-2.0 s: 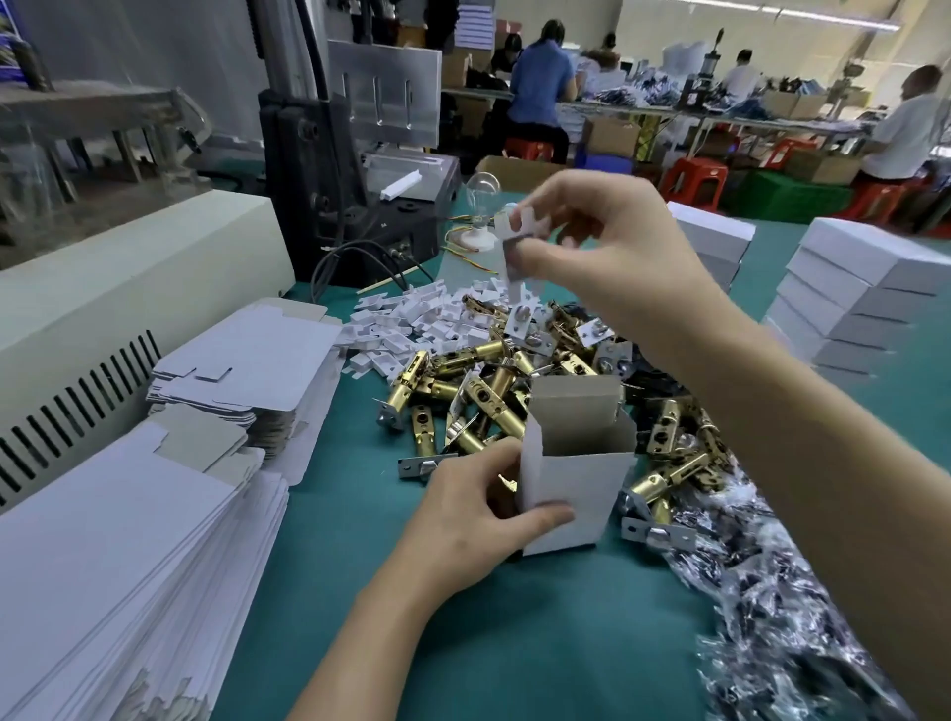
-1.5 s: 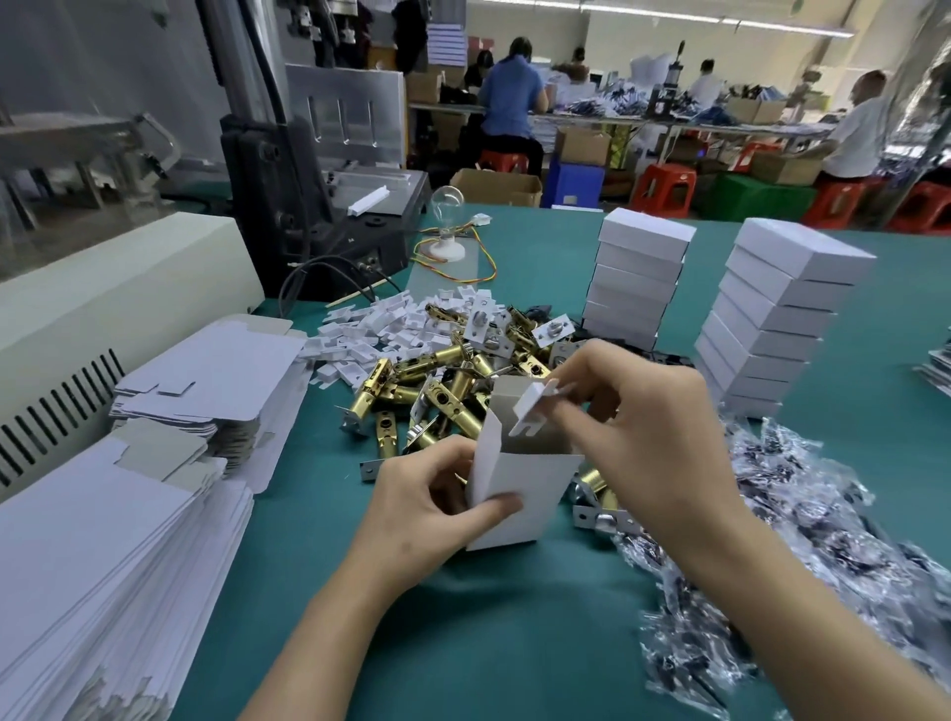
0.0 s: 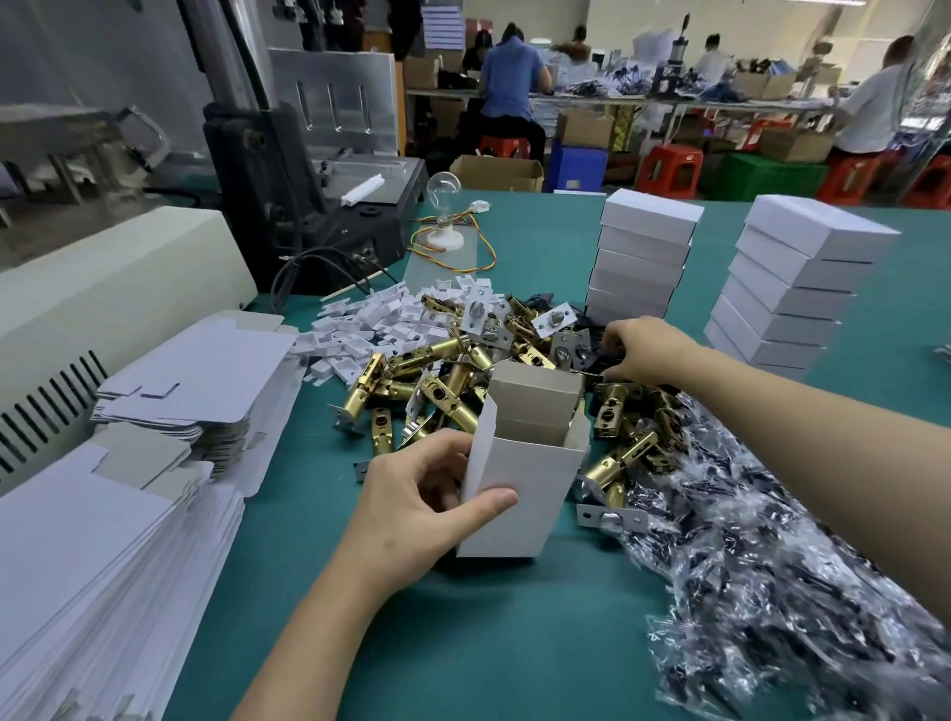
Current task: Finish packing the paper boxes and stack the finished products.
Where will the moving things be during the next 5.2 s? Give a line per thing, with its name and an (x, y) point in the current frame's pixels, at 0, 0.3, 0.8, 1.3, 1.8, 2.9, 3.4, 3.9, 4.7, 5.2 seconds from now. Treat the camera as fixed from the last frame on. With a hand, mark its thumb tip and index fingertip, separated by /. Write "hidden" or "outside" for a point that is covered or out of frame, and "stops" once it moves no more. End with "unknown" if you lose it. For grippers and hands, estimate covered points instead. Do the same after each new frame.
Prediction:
black strike plate: hidden hidden hidden (597, 283) (515, 399) hidden hidden hidden hidden hidden
left hand: (508, 491)/(495, 452) (509, 494)/(497, 454) (507, 492)/(495, 455) (500, 480)/(486, 448) (506, 481)/(492, 446) (513, 510)/(500, 461) (514, 506)/(501, 459) (514, 489)/(492, 442) (512, 479)/(469, 394) (468, 437)/(479, 436)
right hand: (600, 378)/(607, 354) (602, 374)/(629, 371) (614, 361)/(645, 369) (601, 290)/(578, 301) (511, 387)/(525, 381) (700, 381)/(692, 383) (691, 420)/(691, 415) (592, 354)/(583, 351) (500, 405)/(481, 397) (537, 419)/(538, 400)

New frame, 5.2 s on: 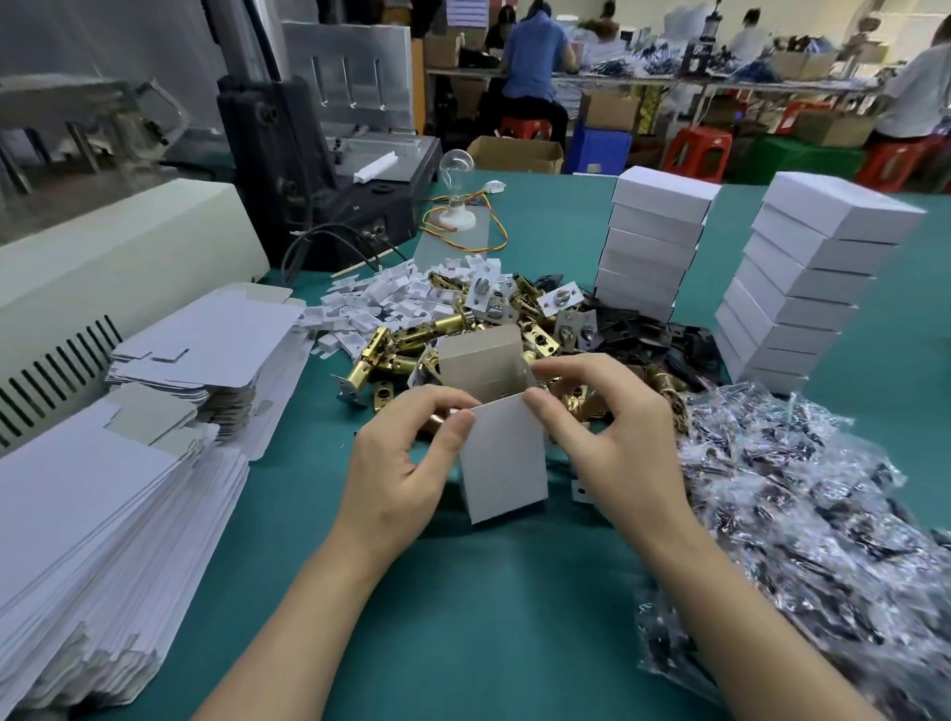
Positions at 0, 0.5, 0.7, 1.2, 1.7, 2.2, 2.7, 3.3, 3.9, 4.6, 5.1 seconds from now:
white paper box: (498, 443) (510, 452) (510, 453) (512, 469) (511, 468) (510, 474) (512, 473) (511, 471) (508, 461) (490, 331) (670, 152)
left hand: (462, 407)/(474, 408) (479, 416)/(487, 382) (479, 418)/(454, 338) (481, 417)/(488, 409) (482, 418)/(496, 403) (478, 427)/(507, 410) (485, 432)/(504, 412) (493, 434)/(511, 413) (501, 467)/(498, 401) (419, 363)/(449, 376) (447, 378)/(480, 394)
right hand: (533, 392)/(534, 373) (541, 404)/(535, 416) (548, 407)/(534, 410) (558, 404)/(542, 395) (545, 422)/(531, 403) (550, 428)/(531, 414) (541, 435)/(531, 420) (543, 443)/(536, 425) (541, 434)/(530, 418) (497, 396)/(524, 308) (679, 176)/(692, 120)

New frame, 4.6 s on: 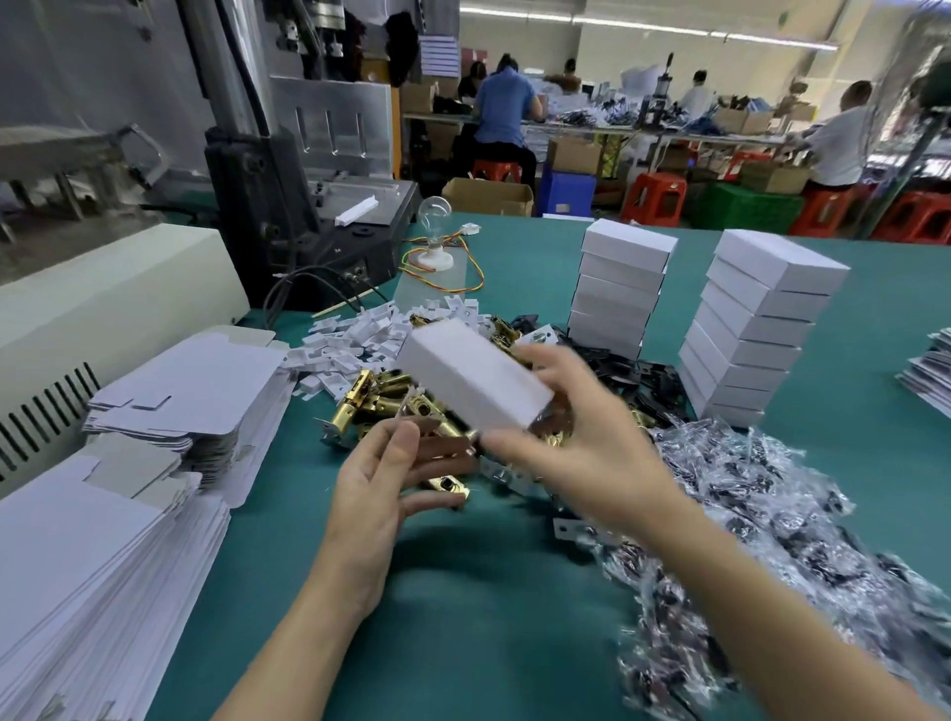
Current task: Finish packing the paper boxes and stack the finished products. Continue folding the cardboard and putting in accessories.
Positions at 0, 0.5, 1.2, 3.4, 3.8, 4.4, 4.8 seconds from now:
white paper box: (474, 378) (626, 207) (626, 225) (641, 228) stops
white paper box: (59, 547) (59, 547) (59, 547) (464, 477) (499, 455) (494, 469) (496, 473)
left hand: (411, 413)/(436, 421) (436, 425)/(466, 438) (457, 446)/(485, 459) unknown
right hand: (483, 442)/(506, 357) (641, 233)/(650, 183) (654, 243)/(642, 212) (513, 431)/(545, 373) (491, 451)/(506, 387) (507, 440)/(541, 399) (518, 435)/(517, 412)

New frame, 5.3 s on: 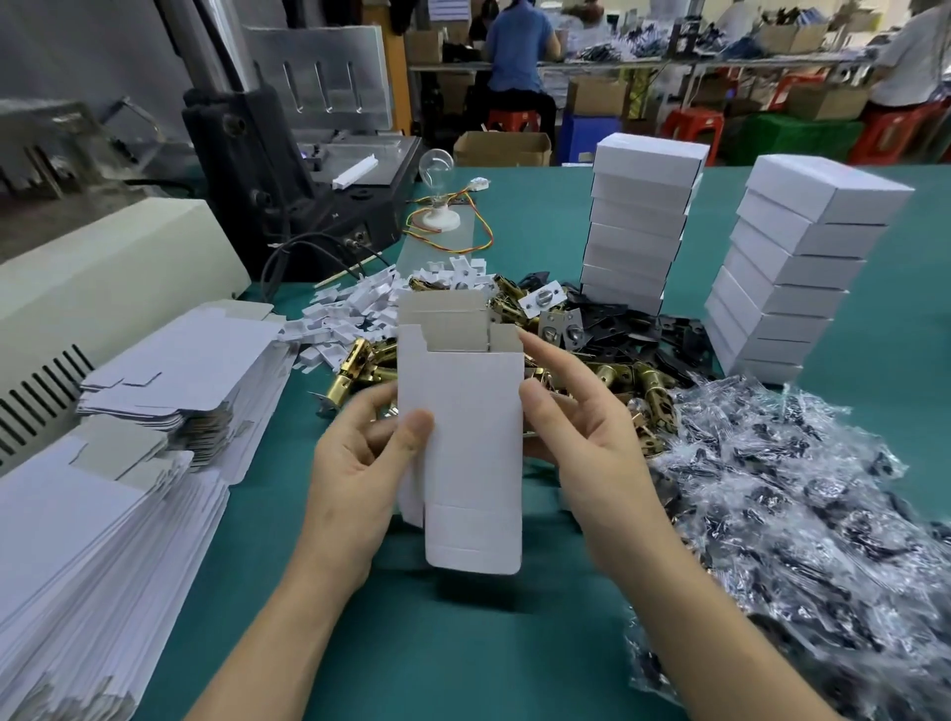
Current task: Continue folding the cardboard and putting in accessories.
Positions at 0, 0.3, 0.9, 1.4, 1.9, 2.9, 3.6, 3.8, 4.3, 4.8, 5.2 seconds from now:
white paper box: (465, 439) (469, 450) (482, 494) (482, 503) (489, 517) (482, 548) (495, 552) (509, 551) (515, 531) (501, 533) (447, 422)
left hand: (427, 404)/(421, 376) (414, 411)/(405, 342) (433, 419)/(441, 404) (438, 423)/(457, 386) (437, 427)/(450, 390) (433, 430)/(461, 418) (449, 433)/(447, 456) (449, 437)/(448, 459) (457, 427)/(472, 414) (438, 419)/(465, 410) (411, 425)/(436, 440)
right hand: (521, 380)/(515, 327) (509, 391)/(504, 339) (509, 402)/(491, 399) (501, 409)/(491, 408) (500, 411)/(495, 395) (475, 437)/(470, 410) (471, 454)/(462, 414) (474, 449)/(467, 412) (503, 411)/(500, 403) (509, 405)/(497, 396) (470, 443)/(488, 409)

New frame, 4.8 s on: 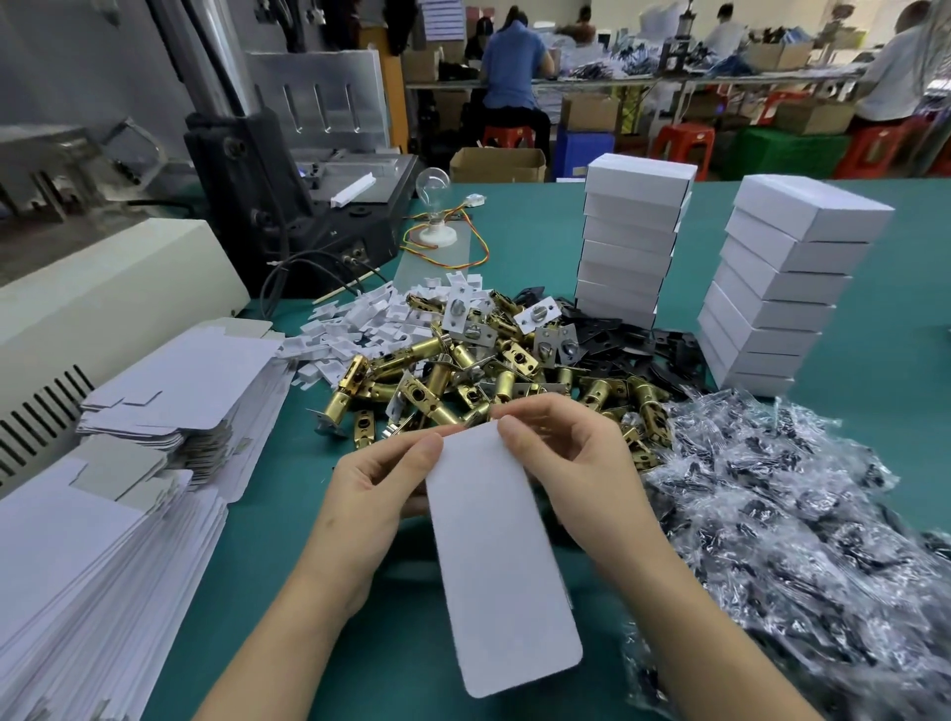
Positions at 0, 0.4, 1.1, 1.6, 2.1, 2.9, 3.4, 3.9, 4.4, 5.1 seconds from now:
white paper box: (498, 550) (444, 440) (462, 443) (500, 494) (472, 514) (465, 491) (480, 497) (480, 491) (491, 486) (498, 485)
brass door latch: hidden hidden (583, 472) (599, 460) (587, 465) (531, 339) (474, 484) (464, 476) (465, 478) (474, 478)
left hand: (435, 437)/(461, 427) (408, 442)/(433, 457) (469, 487)/(474, 447) (488, 533)/(499, 466) (499, 552)/(509, 485) (498, 520)/(499, 460) (505, 534)/(501, 475) (505, 534)/(505, 470) (505, 527)/(504, 472) (505, 531)/(505, 481)
right hand: (505, 422)/(492, 414) (466, 461)/(483, 427) (586, 388)/(568, 387) (632, 426)/(610, 411) (609, 442)/(611, 429) (611, 283)/(597, 292) (449, 448)/(473, 413) (461, 343)/(474, 339) (407, 308)/(421, 310) (381, 313)/(369, 289)

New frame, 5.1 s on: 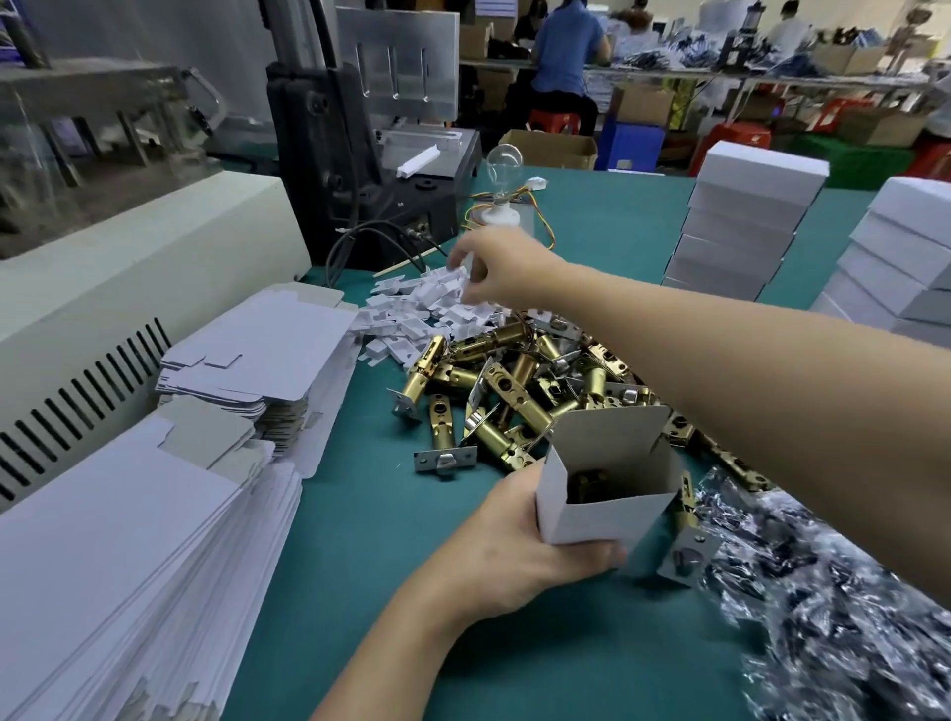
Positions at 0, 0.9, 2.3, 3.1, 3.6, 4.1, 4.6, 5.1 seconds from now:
brass door latch: (588, 485) hidden (618, 479) (610, 473) stops
small white plastic insert: (465, 272) (630, 452) hidden hidden hidden hidden hidden hidden
black strike plate: hidden hidden hidden hidden hidden (742, 361) (715, 328) (692, 296)
left hand: (614, 544)/(616, 489) (617, 518)/(606, 442) (623, 533)/(626, 476) (617, 536)/(606, 476) (619, 535)/(609, 478) stops
right hand: (464, 293)/(452, 266) (622, 421)/(621, 401) (758, 392)/(776, 383) (755, 377)/(754, 370) (772, 388)/(757, 376) (717, 349)/(731, 344) (739, 304)/(733, 294) (712, 320)/(688, 287)

